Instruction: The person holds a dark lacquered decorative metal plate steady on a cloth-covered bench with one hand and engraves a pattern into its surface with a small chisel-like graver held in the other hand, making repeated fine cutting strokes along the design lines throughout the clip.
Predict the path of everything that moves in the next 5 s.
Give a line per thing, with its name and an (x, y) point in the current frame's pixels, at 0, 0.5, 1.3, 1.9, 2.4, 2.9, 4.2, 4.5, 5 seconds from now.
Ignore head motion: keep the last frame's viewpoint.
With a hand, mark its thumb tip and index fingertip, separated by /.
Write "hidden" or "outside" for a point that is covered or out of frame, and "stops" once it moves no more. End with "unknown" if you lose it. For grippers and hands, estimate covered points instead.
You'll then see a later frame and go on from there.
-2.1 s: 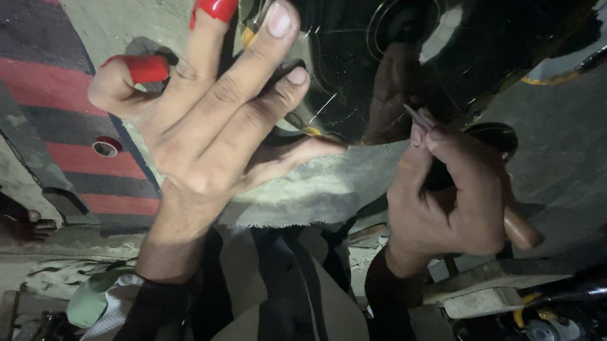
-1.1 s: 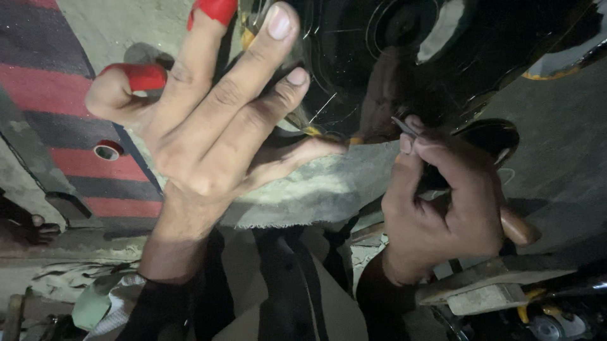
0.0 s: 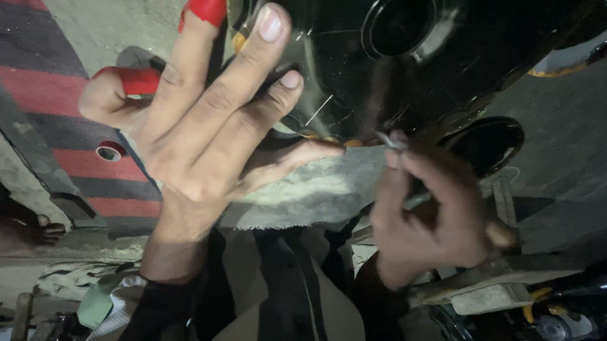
wooden-handled steel graver: (448, 189) (475, 180) (462, 191) (507, 156) (513, 150) (519, 132) (435, 156) (442, 147) (476, 174)
left hand: (275, 104)/(264, 87) (315, 105)/(282, 49) (266, 146)/(229, 31) (257, 139)/(234, 76) (242, 123)/(207, 37) (256, 115)/(235, 45) (282, 150)/(268, 70) (289, 145)/(268, 70) (353, 147)/(296, 90)
right hand: (406, 150)/(419, 149) (433, 136)/(450, 140) (416, 149)/(429, 149) (425, 161)/(432, 148) (438, 138)/(444, 125) (431, 140)/(439, 135) (359, 138)/(367, 136) (373, 150)/(380, 147) (390, 139)/(413, 134)

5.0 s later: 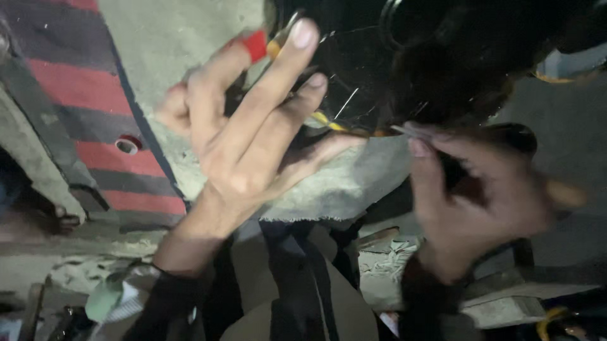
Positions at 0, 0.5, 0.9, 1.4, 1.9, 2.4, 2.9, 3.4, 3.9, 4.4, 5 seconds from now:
black lacquered scalloped metal plate: (417, 21) (421, 10) (421, 11) outside (395, 9) (374, 23) (375, 23) (378, 24) (380, 26) (381, 27) (374, 24)
wooden-handled steel graver: (488, 163) (437, 176) (434, 179) (495, 151) (588, 71) (510, 113) (434, 155) (429, 160) (434, 161) (433, 164) (451, 148)
left hand: (365, 132)/(311, 76) (363, 131)/(305, 92) (356, 120)/(298, 97) (373, 167)/(324, 117) (336, 148)/(292, 16) (334, 153)/(280, 25) (326, 138)/(299, 7) (319, 144)/(299, 12) (306, 150)/(294, 21) (310, 150)/(293, 21) (319, 142)/outside
right hand: (402, 129)/(424, 124) (398, 132)/(409, 133) (392, 133)/(401, 135) (449, 114)/(468, 122) (544, 49)/(573, 42) (538, 22)/(568, 16) (381, 112)/(394, 113) (379, 117)/(389, 122) (378, 124)/(389, 126) (373, 131)/(381, 134) (366, 124)/(378, 118)

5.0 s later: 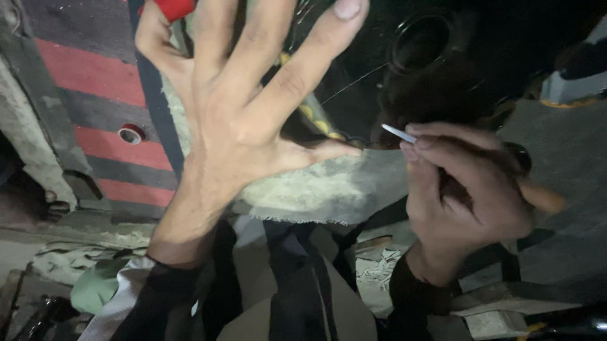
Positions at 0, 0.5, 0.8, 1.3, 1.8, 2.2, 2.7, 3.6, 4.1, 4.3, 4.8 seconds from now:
black lacquered scalloped metal plate: (420, 43) (422, 34) (422, 38) (423, 44) (422, 44) (423, 45) (423, 49) (431, 46) stops
wooden-handled steel graver: (474, 165) (447, 145) (446, 144) (445, 142) (452, 137) (455, 134) (456, 136) (505, 149) (468, 189) stops
left hand: (350, 149)/(339, 10) (333, 148)/(258, 36) (336, 145)/(248, 33) (328, 149)/(257, 16) (329, 147)/(265, 9) (329, 147)/(252, 28) (327, 155)/(274, 9) (324, 160)/(276, 34) (326, 160)/(273, 53) (327, 157)/(269, 37) (342, 156)/(272, 7)
right hand: (391, 136)/(405, 131) (383, 118)/(396, 120) (381, 118)/(392, 120) (376, 120)/(388, 126) (374, 133)/(385, 130) (377, 135)/(389, 131) (380, 138)/(385, 133) (430, 162)/(424, 138) (434, 147)/(455, 150) (429, 150)/(446, 156) (424, 150)/(440, 155)

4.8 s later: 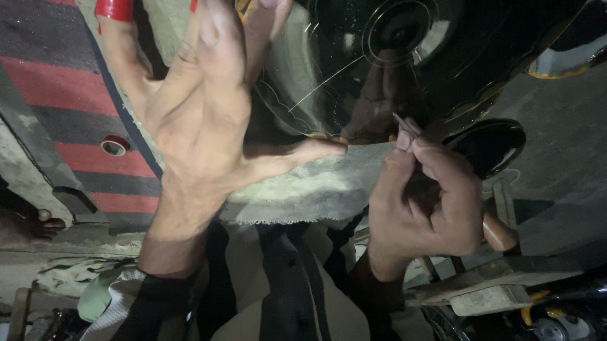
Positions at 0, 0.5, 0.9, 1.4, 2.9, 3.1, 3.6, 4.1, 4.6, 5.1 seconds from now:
black lacquered scalloped metal plate: (399, 32) (397, 31) (396, 31) (397, 32) (390, 37) (392, 38) (391, 39) (391, 42) (393, 37) (398, 35)
wooden-handled steel graver: (452, 180) (436, 186) (434, 187) (422, 192) (439, 151) (444, 149) (449, 150) (453, 152) (481, 147) (450, 177)
left hand: (320, 154)/(218, 3) (323, 150)/(224, 5) (323, 150)/(222, 15) (322, 152)/(224, 16) (312, 148)/(253, 29) (314, 148)/(257, 30) (314, 151)/(249, 29) (314, 149)/(238, 21) (318, 154)/(260, 23) (321, 148)/(242, 23)
right hand: (407, 138)/(423, 142) (393, 144)/(407, 148) (391, 147)/(402, 150) (382, 155)/(392, 156) (356, 132)/(367, 130) (360, 136)/(372, 131) (362, 137)/(374, 127) (368, 149)/(385, 143) (401, 160)/(408, 144) (414, 134)/(431, 136)

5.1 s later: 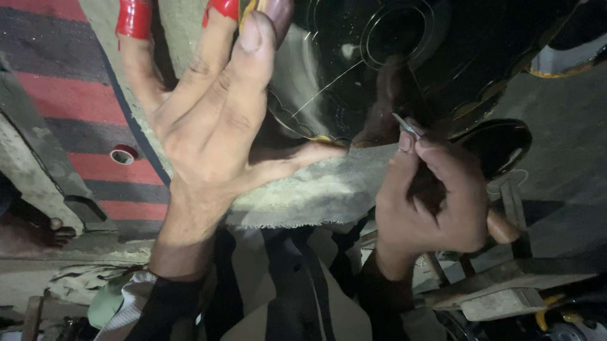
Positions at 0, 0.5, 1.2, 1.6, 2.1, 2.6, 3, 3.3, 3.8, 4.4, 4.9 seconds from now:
wooden-handled steel graver: (454, 176) (452, 179) (437, 186) (432, 187) (423, 187) (429, 180) (489, 147) (519, 161) (444, 147) (457, 140) (469, 141)
left hand: (323, 150)/(244, 28) (326, 152)/(240, 21) (326, 151)/(255, 22) (328, 152)/(254, 25) (329, 150)/(256, 28) (319, 151)/outside (286, 159)/(267, 43) (292, 153)/(269, 59) (293, 152)/(276, 57) (256, 152)/(255, 69) (250, 140)/(250, 67)
right hand: (417, 135)/(434, 136) (405, 138)/(419, 142) (394, 148)/(401, 148) (390, 143)/(401, 144) (376, 152)/(387, 151) (392, 151)/(407, 153) (449, 129)/(475, 125) (439, 117)/(465, 120) (368, 119)/(385, 125) (374, 142)/(371, 127) (388, 147)/(397, 139)

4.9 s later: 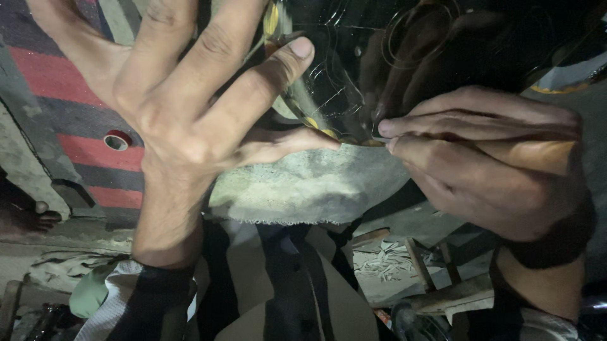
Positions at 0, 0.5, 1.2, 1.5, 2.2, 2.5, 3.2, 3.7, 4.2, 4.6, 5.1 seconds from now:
wooden-handled steel graver: (479, 148) (531, 139) (475, 184) (475, 182) (470, 188) (465, 192) (443, 199) (501, 180) (467, 159) (475, 161) (475, 152)
left hand: (259, 131)/(262, 56) (270, 139)/(271, 60) (275, 134)/(273, 77) (288, 125)/(276, 68) (313, 88)/(283, 27) (296, 75)/(281, 33) (283, 121)/(278, 52) (281, 126)/(277, 61) (281, 130)/(274, 65) (280, 136)/(273, 73) (279, 139)/(269, 76)
right hand: (396, 149)/(407, 141) (435, 156)/(448, 142) (432, 138)/(449, 142) (437, 135)/(452, 139) (429, 139)/(445, 141) (424, 140)/(441, 144) (397, 159)/(410, 158) (443, 142)/(482, 136) (393, 126)/(407, 123) (400, 161)/(397, 139) (410, 156)/(405, 129)

